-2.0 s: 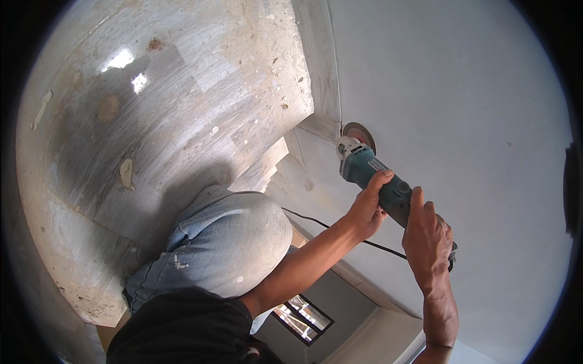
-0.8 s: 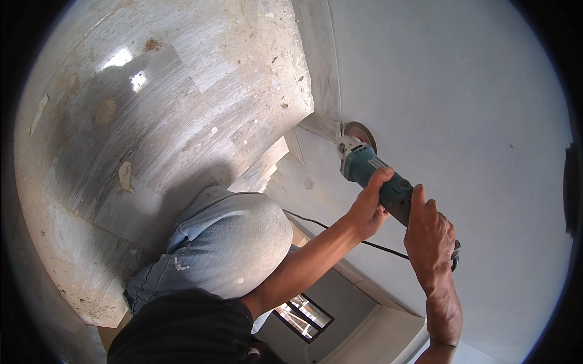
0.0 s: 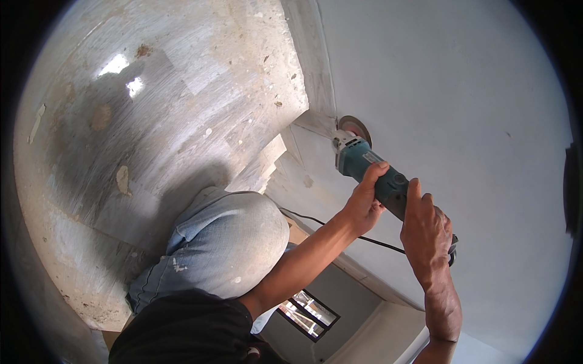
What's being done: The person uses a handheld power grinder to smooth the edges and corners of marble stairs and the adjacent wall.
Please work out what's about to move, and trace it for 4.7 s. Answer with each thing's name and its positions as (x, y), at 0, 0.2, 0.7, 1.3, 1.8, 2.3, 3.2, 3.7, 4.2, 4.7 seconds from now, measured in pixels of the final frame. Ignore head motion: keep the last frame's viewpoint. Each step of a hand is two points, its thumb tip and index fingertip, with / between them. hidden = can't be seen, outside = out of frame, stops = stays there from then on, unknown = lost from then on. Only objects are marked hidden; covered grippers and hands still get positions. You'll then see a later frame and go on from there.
teal angle grinder: (377, 174) (381, 182) (379, 179) (379, 184) (380, 191) (379, 186) (377, 182) stops
left hand: (383, 164)/(388, 170) (387, 172)/(391, 179) (384, 169)/(389, 176) (386, 175)/(389, 182) (387, 182)/(390, 188) (386, 177)/(389, 183) (384, 174)/(386, 178) stops
right hand: (418, 217)/(420, 188) (419, 224)/(421, 196) (416, 221)/(419, 194) (415, 227)/(417, 199) (415, 231)/(418, 204) (413, 226)/(416, 200) (414, 220)/(415, 192) stops

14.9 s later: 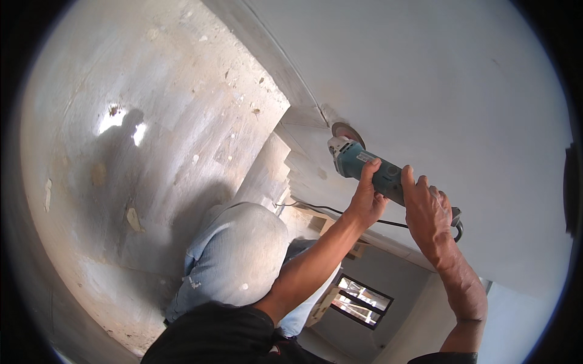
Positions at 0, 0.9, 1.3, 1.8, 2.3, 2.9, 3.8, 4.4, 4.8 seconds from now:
teal angle grinder: (373, 169) (366, 180) (350, 181) (329, 176) (319, 176) (314, 170) (324, 166) (331, 165) (330, 168)
left hand: (374, 160)/(382, 164) (373, 174)/(368, 175) (358, 175)/(347, 174) (336, 171)/(328, 171) (331, 172)/(322, 172) (329, 173)/(318, 167) (339, 171)/(331, 167) (346, 171)/(337, 165) (345, 173)/(336, 169)
right hand: (416, 200)/(413, 174) (390, 207)/(393, 185) (369, 207)/(371, 187) (343, 201)/(348, 185) (324, 203)/(333, 184) (314, 198)/(328, 178) (327, 195)/(341, 174) (338, 193)/(349, 174) (337, 195)/(348, 176)

